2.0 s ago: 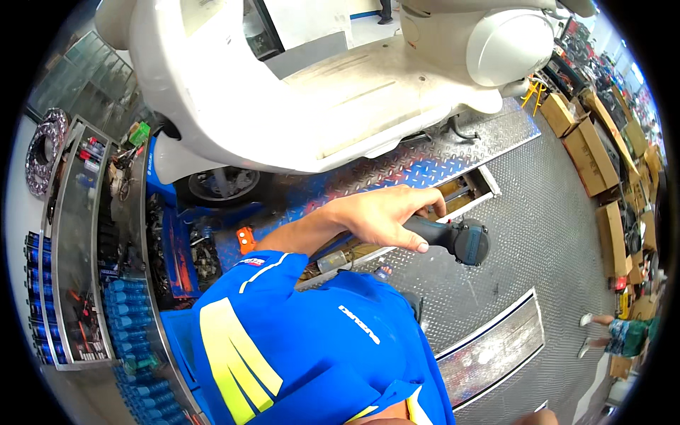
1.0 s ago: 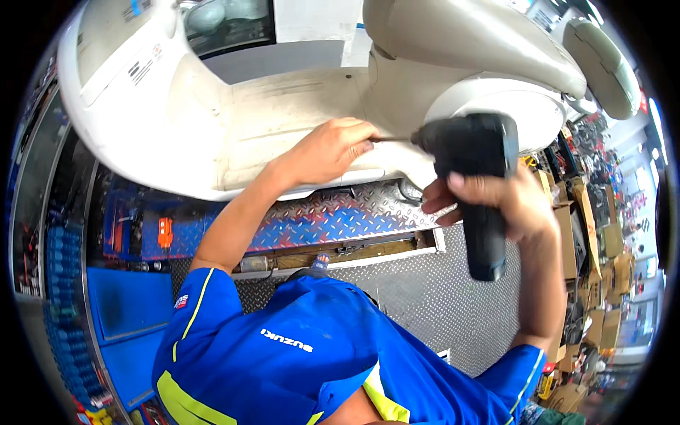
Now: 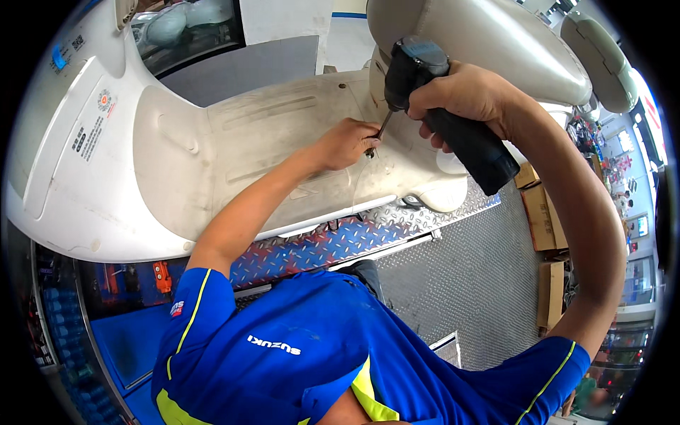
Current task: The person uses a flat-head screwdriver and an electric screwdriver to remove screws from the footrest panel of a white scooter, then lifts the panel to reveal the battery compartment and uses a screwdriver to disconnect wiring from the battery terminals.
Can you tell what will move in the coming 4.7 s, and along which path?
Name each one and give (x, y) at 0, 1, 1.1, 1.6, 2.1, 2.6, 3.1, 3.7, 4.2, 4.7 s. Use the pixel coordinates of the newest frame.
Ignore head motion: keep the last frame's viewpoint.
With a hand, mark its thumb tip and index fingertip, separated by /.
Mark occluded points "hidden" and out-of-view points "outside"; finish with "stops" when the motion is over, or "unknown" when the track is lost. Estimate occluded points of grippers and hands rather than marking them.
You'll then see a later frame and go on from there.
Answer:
black cordless electric screwdriver: (440, 104) (425, 99) (428, 98) (436, 99) (439, 97) (443, 98) (452, 95) (344, 25) stops
left hand: (380, 140)/(375, 143) (376, 145)/(374, 144) (375, 145)/(374, 144) (363, 147)/(376, 146) (363, 151)/(377, 146) (364, 150)/(375, 146) (366, 153)/(376, 143) (334, 75)/(340, 68) (343, 81)/(346, 80) (345, 83)/(347, 82)
right hand: (416, 111)/(421, 113) (399, 115)/(409, 113) (400, 115)/(410, 113) (407, 114)/(417, 110) (411, 111)/(422, 106) (414, 111)/(423, 106) (423, 103)/(431, 101) (314, 12)/(325, 20) (320, 9)/(332, 14) (322, 12)/(334, 17)

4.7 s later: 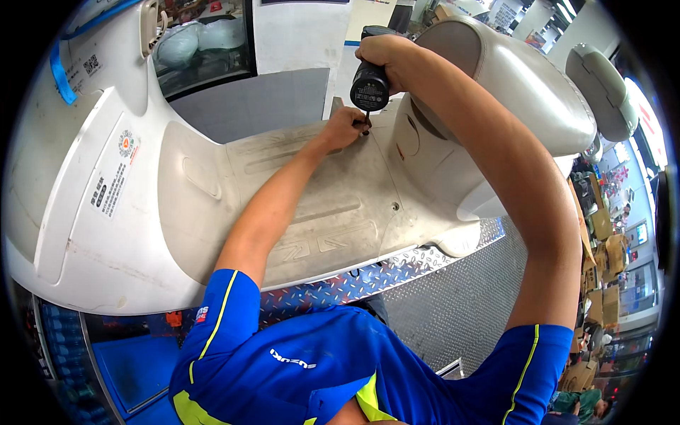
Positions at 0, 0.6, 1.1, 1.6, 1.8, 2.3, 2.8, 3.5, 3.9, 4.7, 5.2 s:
black cordless electric screwdriver: (372, 72) (369, 72) (373, 64) (371, 77) (370, 78) (371, 78) (370, 82) (374, 79) (381, 78) (506, 351) (389, 300)
left hand: (366, 128)/(368, 127) (351, 117)/(360, 114) (356, 125)/(365, 117) (356, 136)/(366, 128) (356, 136)/(366, 128) (355, 136)/(366, 127) (355, 136)/(364, 127) (357, 135)/(364, 126) (363, 136)/(367, 129) (391, 114)/(388, 110) (329, 306)/(330, 305)
right hand: (354, 56)/(364, 63) (357, 59)/(361, 64) (359, 46)/(365, 53) (361, 61)/(360, 64) (360, 61)/(358, 65) (361, 61)/(360, 64) (361, 63)/(362, 68) (356, 58)/(365, 64) (357, 55)/(363, 60) (500, 366)/(500, 328) (398, 308)/(390, 287)

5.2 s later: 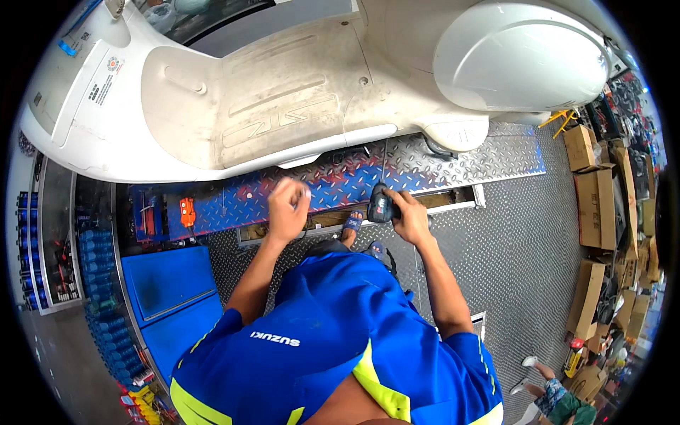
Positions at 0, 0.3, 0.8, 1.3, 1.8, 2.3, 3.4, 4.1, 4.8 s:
black cordless electric screwdriver: (384, 204) (379, 178) (391, 173) stops
left hand: (304, 193)/(305, 192) (285, 205)/(284, 203) (283, 190)/(274, 173) (285, 296)/(275, 292) (297, 339)/(298, 341) (264, 381)/(266, 379) (305, 389)/(309, 383) (260, 369)/(258, 364) (257, 308)/(251, 306)
right hand: (399, 218)/(388, 189) (396, 185)/(384, 160) (399, 189)/(399, 163) (379, 247)/(377, 238) (335, 265)/(334, 251) (226, 315)/(221, 308) (223, 397)/(220, 393) (215, 400)/(212, 397) (313, 401)/(311, 398)

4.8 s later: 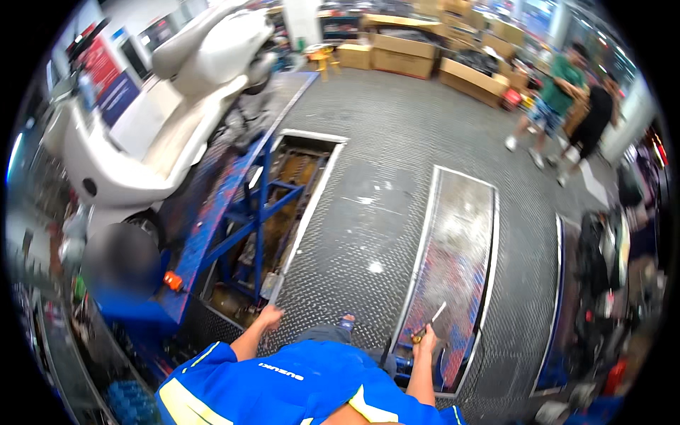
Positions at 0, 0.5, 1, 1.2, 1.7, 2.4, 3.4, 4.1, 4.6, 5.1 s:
flat-head screwdriver with black and yellow handle: (427, 325) (290, 180) (223, 141) (223, 140) (222, 139) (213, 136) (217, 115) (187, 117) (191, 122) (169, 107)
beige footrest panel: (178, 136) (178, 136) (178, 136) (178, 136) (178, 136) (178, 136) (166, 128) (176, 148) (171, 148) (158, 140)
left hand: (284, 313)/(281, 319) (269, 219)/(267, 220) (212, 141)/(217, 143) (211, 138)/(215, 139) (210, 136)/(215, 137) (207, 136)/(213, 139) (178, 118)/(170, 102) (179, 116)/(170, 125) (177, 110)/(178, 109) (141, 101)/(141, 109)
right hand: (428, 325)/(423, 326) (294, 188)/(294, 185) (227, 144)/(226, 140) (226, 141)/(226, 140) (227, 140)/(226, 140) (215, 135)/(214, 134) (209, 118)/(212, 121) (181, 125)/(184, 122) (186, 128)/(187, 126) (168, 112)/(168, 109)

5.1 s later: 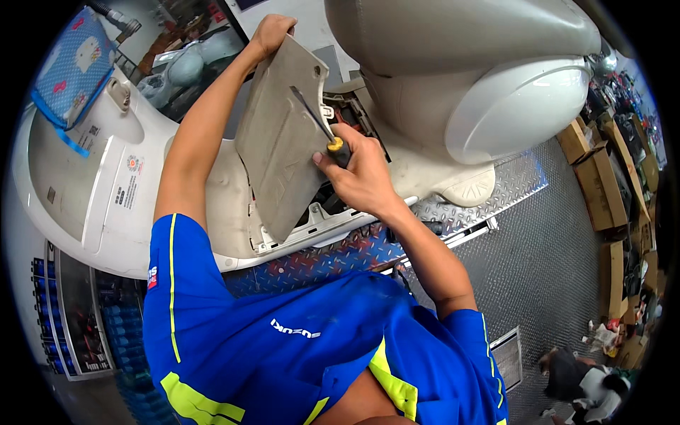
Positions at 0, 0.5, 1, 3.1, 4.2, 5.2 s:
flat-head screwdriver with black and yellow handle: (330, 138) (324, 147) (354, 154) hidden (406, 273) (394, 265)
beige footrest panel: (283, 138) (279, 136) (281, 85) hidden hidden hidden
left hand: (291, 21)/(285, 32) (282, 18)/(275, 31) outside (307, 256)/(303, 254) (388, 269)/(385, 266) (344, 271)/(343, 270)

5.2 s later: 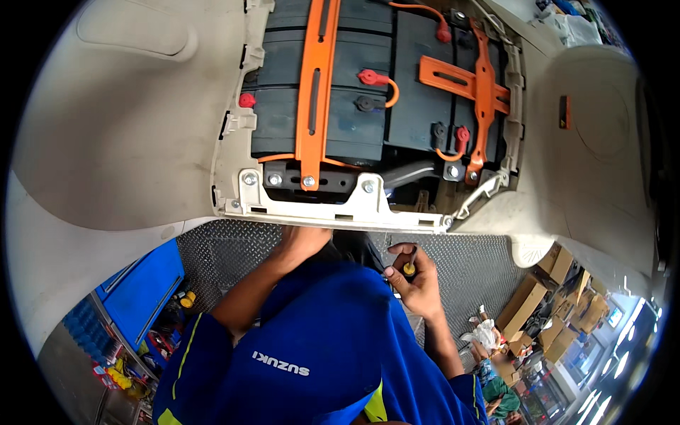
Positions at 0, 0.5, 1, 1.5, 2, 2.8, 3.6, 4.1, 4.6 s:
flat-head screwdriver with black and yellow handle: (409, 267) (409, 270) (408, 270) (398, 264) (396, 261) (453, 257) (472, 224) (476, 233) (484, 281)
black sleeved battery cable: (406, 173) (406, 173) (406, 173) (406, 173) (410, 165) (396, 165) (404, 157) stops
left hand: (328, 218)/(327, 213) (395, 199)/(407, 168) (377, 162)/(383, 140) (376, 171)/(392, 132) (381, 171)/(396, 141) (372, 159)/(391, 140) (389, 184)/(376, 137) (380, 179)/(377, 158) (375, 174)/(372, 158)
right hand: (387, 268)/(393, 255) (395, 281)/(402, 268) (400, 282)/(404, 272) (392, 277)/(397, 264) (392, 273)/(396, 259) (451, 277)/(458, 243) (488, 238)/(481, 218) (485, 249)/(488, 233) (482, 295)/(492, 281)

